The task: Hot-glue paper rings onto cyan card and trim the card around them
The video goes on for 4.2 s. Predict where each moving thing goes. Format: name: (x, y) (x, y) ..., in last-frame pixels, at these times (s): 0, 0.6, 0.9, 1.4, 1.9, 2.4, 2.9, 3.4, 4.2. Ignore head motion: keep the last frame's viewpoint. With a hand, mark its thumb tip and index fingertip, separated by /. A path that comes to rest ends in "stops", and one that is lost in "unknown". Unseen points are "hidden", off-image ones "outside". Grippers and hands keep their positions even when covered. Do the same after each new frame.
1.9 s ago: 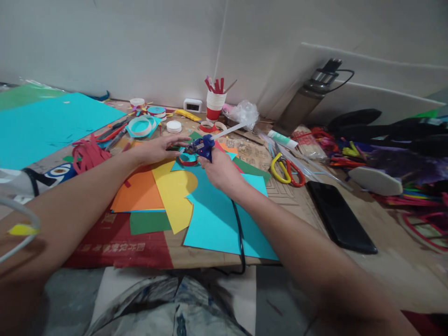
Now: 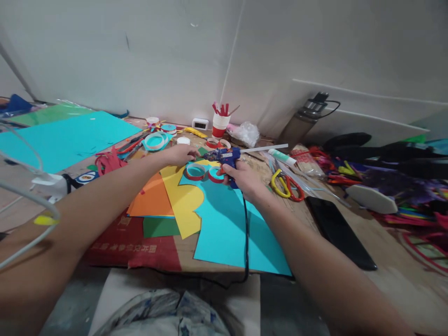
blue hot glue gun: (228, 158) (233, 162) (235, 161) (245, 149) (246, 146) (265, 140) (261, 146) (270, 151) (266, 168)
cyan card with curved cutouts: (230, 222) (232, 227) (231, 228) (228, 200) (221, 178) (218, 149) (214, 156) (211, 162) (210, 159)
red and white paper ring: (195, 172) (188, 179) (184, 182) (178, 170) (191, 177) (188, 167) (202, 181) (199, 185) (197, 188)
red and white paper ring: (216, 175) (213, 179) (210, 182) (203, 164) (207, 159) (198, 135) (194, 159) (191, 165) (189, 164)
left hand: (192, 159)/(199, 158) (195, 167)/(193, 168) (198, 172)/(191, 170) (195, 160)/(186, 158) (195, 157)/(186, 161) (187, 143)/(183, 145) (188, 170)/(191, 163) (186, 153)/(193, 159) (187, 153)/(190, 153)
right hand: (221, 165)/(220, 172) (223, 167)/(225, 173) (225, 167)/(226, 171) (237, 157)/(238, 161) (237, 154)/(231, 162) (253, 146)/(248, 150) (250, 151)/(246, 156) (258, 158)/(257, 157) (268, 177)/(268, 160)

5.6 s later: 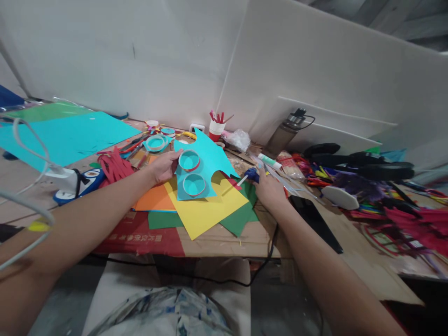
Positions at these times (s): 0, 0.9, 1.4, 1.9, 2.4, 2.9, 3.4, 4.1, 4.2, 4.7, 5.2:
blue hot glue gun: (251, 175) (248, 176) (266, 167) (236, 161) (229, 158) (229, 165) (234, 165) (229, 173) (227, 174) (221, 177) (219, 178)
cyan card with curved cutouts: (206, 161) (206, 156) (209, 158) (207, 175) (209, 174) (210, 173) (211, 173) (211, 166) stops
red and white paper ring: (189, 161) (187, 157) (191, 161) (195, 170) stops
left hand: (186, 151)/(187, 152) (183, 146)/(185, 149) (189, 148)/(189, 153) (187, 154)/(184, 154) (189, 204)/(193, 181) (202, 198)/(198, 180) (202, 196)/(201, 178) (202, 196)/(199, 181) stops
right hand: (256, 181)/(261, 169) (252, 182)/(257, 169) (265, 173)/(267, 168) (228, 173)/(228, 168) (222, 168)/(222, 167) (225, 175)/(224, 173) (230, 175)/(227, 169) (226, 182)/(224, 178) (225, 183)/(225, 181) (220, 186)/(227, 190) (221, 187)/(222, 189)

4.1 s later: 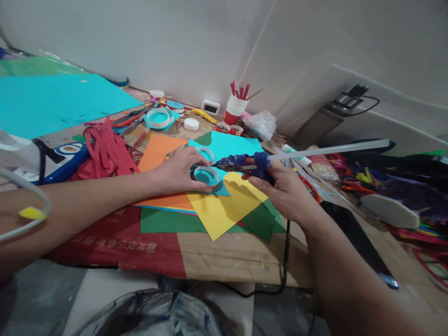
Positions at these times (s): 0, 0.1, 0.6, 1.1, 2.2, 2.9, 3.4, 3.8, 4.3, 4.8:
blue hot glue gun: (252, 164) (249, 165) (239, 169) (236, 170) (237, 172) (233, 172) (231, 172) (228, 171) (227, 172) (232, 173)
right hand: (247, 176)/(243, 170) (246, 177)/(244, 174) (237, 180)/(246, 186) (238, 182)/(238, 184) (241, 183)/(242, 186) (239, 185)/(241, 189) (235, 183)/(237, 187) stops

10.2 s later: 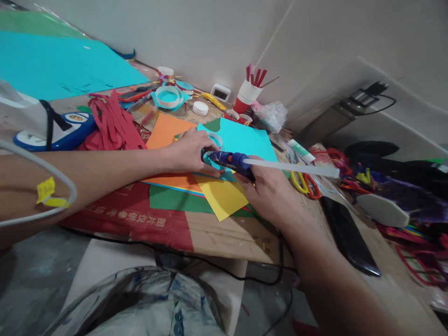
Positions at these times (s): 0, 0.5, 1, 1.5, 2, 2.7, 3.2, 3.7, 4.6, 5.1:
blue hot glue gun: (233, 161) (246, 162) (249, 160) (244, 160) (247, 160) (249, 160) (254, 159) (253, 158) (261, 167) (258, 167)
cyan card with curved cutouts: (233, 141) (233, 141) (233, 141) (233, 141) (233, 141) (233, 141) (230, 142) (229, 140) (226, 150) (225, 149)
red and white paper ring: (214, 162) (214, 163) (214, 163) (213, 162) (214, 162) (214, 162) (214, 163) (209, 160) (216, 179) (214, 181)
red and white paper ring: (215, 141) (215, 141) (215, 141) (215, 141) (215, 141) (215, 141) (209, 141) (206, 140) (202, 155) (199, 156)
left hand: (220, 175)/(215, 156) (220, 175)/(217, 156) (220, 175)/(217, 156) (220, 175)/(215, 158) (219, 174)/(217, 155) (222, 170)/(215, 156) (200, 123)/(204, 125) (200, 135)/(206, 130) (209, 121)/(203, 123) (218, 137)/(212, 123)
right hand: (238, 172)/(234, 168) (249, 172)/(246, 170) (249, 173)/(251, 173) (246, 172)/(245, 172) (247, 172)/(247, 171) (248, 171)/(251, 174) (250, 170)/(252, 173) (250, 169)/(248, 170) (259, 178)/(257, 181) (258, 178)/(252, 176)

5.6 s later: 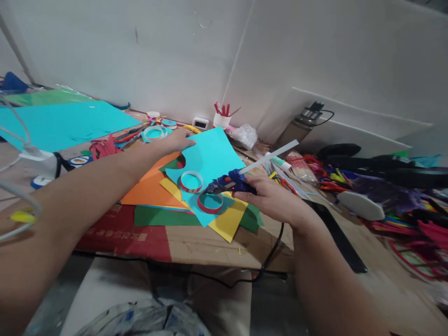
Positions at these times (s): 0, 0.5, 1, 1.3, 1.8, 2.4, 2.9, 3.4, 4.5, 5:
blue hot glue gun: (232, 182) (238, 179) (244, 180) (243, 180) (241, 183) (240, 183) (239, 185) stops
red and white paper ring: (206, 198) (211, 195) (214, 196) stops
right hand: (232, 191)/(227, 190) (238, 187)/(238, 190) (243, 190)/(248, 195) (242, 189)/(248, 195) (243, 192)/(254, 198) (244, 193)/(252, 198) (244, 195)/(250, 201) (245, 195)/(252, 202) (245, 197)/(247, 203) (246, 197)/(244, 200)

